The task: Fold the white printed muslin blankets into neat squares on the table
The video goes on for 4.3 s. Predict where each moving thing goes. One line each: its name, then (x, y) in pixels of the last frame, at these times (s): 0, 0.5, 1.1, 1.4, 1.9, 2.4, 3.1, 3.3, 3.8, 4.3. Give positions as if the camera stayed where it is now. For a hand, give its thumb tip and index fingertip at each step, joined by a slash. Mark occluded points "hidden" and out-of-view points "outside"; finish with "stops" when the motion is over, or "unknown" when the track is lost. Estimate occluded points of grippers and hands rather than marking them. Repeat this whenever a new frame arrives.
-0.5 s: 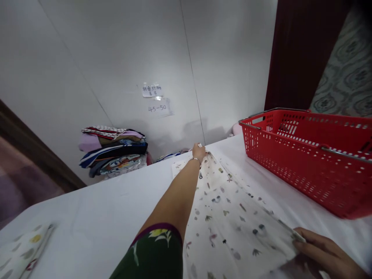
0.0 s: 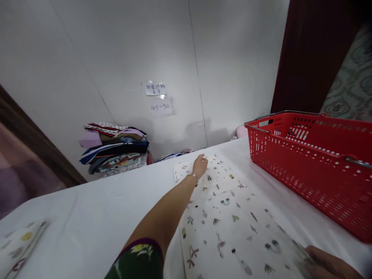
white muslin blanket with small colorful prints: (230, 217) (224, 213) (219, 221) (220, 223) (219, 225) (206, 250) outside outside outside outside
left hand: (208, 159)/(206, 155) (186, 208)/(189, 198) outside outside outside outside outside outside unknown

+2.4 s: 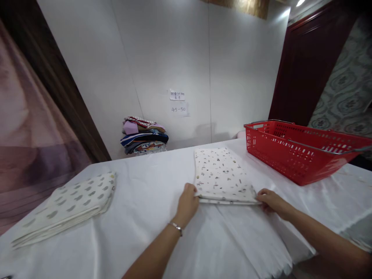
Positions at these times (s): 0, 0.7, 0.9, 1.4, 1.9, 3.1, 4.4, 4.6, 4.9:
white muslin blanket with small colorful prints: (221, 174) (205, 183) (202, 183) (192, 196) (190, 196) (190, 198) (198, 194) (194, 188) (189, 147)
left hand: (193, 198)/(196, 192) (213, 228)/(219, 223) (199, 218)/(205, 219) (154, 236)/(158, 234) (152, 243)/(159, 237) (153, 246)/(158, 241) (130, 228)/(135, 221) (137, 186)/(138, 184) (143, 134)/(141, 132)
right hand: (255, 198)/(258, 199) (214, 222)/(224, 224) (221, 220)/(224, 224) (244, 179)/(246, 186) unknown

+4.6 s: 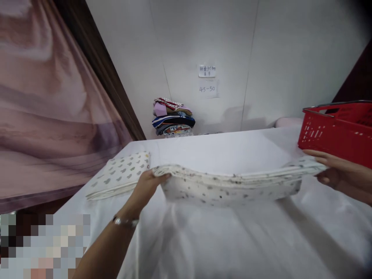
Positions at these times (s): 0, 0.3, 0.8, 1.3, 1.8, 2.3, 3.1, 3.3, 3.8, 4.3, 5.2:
white muslin blanket with small colorful prints: (232, 187) (226, 136) (220, 156) (222, 163) stops
left hand: (170, 174)/(171, 170) (174, 116)/(173, 114) (184, 172)/(184, 169) (182, 185)/(185, 182) (202, 188)/(206, 183) (211, 181)/(213, 180) (210, 180)/(211, 179) (210, 181)/(213, 178) (206, 183)/(211, 180) (205, 182)/(211, 183) (211, 182)/(211, 183)
right hand: (318, 157)/(306, 151) (287, 108)/(286, 100) (265, 159)/(264, 157) (268, 171)/(267, 170) (249, 180)/(243, 177) (246, 177)/(240, 176) (247, 179)/(241, 176) (247, 178)/(241, 175) (250, 179)/(244, 178) stops

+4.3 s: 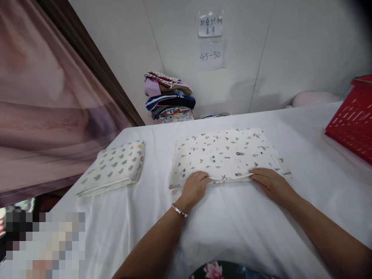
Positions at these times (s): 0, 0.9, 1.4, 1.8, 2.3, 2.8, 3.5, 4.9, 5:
white muslin blanket with small colorful prints: (227, 156) (226, 156) (227, 157) (228, 157) (227, 157) (224, 157) (223, 173) stops
left hand: (204, 181)/(211, 181) (211, 182)/(211, 182) (208, 180)/(211, 175) (207, 178)/(210, 180) (206, 185)/(213, 180) (199, 184)/(211, 177) (200, 181)/(211, 178) (186, 196)/(192, 184) (181, 195)/(187, 185)
right hand: (259, 179)/(250, 178) (256, 179)/(251, 178) (255, 176)/(249, 172) (255, 175)/(249, 176) (259, 180)/(248, 176) (261, 178)/(247, 173) (278, 173)/(261, 165) (224, 193)/(211, 187) (224, 193)/(211, 188)

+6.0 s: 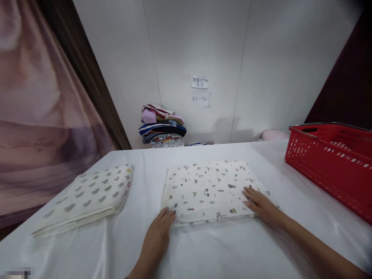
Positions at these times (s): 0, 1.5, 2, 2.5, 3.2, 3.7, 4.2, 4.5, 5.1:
white muslin blanket with small colorful prints: (212, 190) (219, 188) (245, 216) (229, 227) (224, 220) stops
left hand: (163, 226)/(176, 216) (157, 208)/(165, 195) (138, 173)/(138, 156) (173, 188)/(175, 182) (202, 187)/(203, 187) (198, 189)/(202, 191) (204, 189)/(203, 192) (204, 190)/(204, 192) (203, 184)/(204, 187)
right hand: (245, 203)/(241, 192) (280, 199)/(269, 191) unknown

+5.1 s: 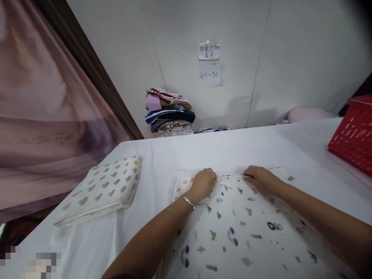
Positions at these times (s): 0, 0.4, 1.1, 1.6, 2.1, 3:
right hand: (247, 177)/(244, 178) (250, 179)/(248, 182) (250, 179)/(246, 178) (250, 176)/(249, 175) (275, 170)/(275, 170) (261, 170)/(261, 173)

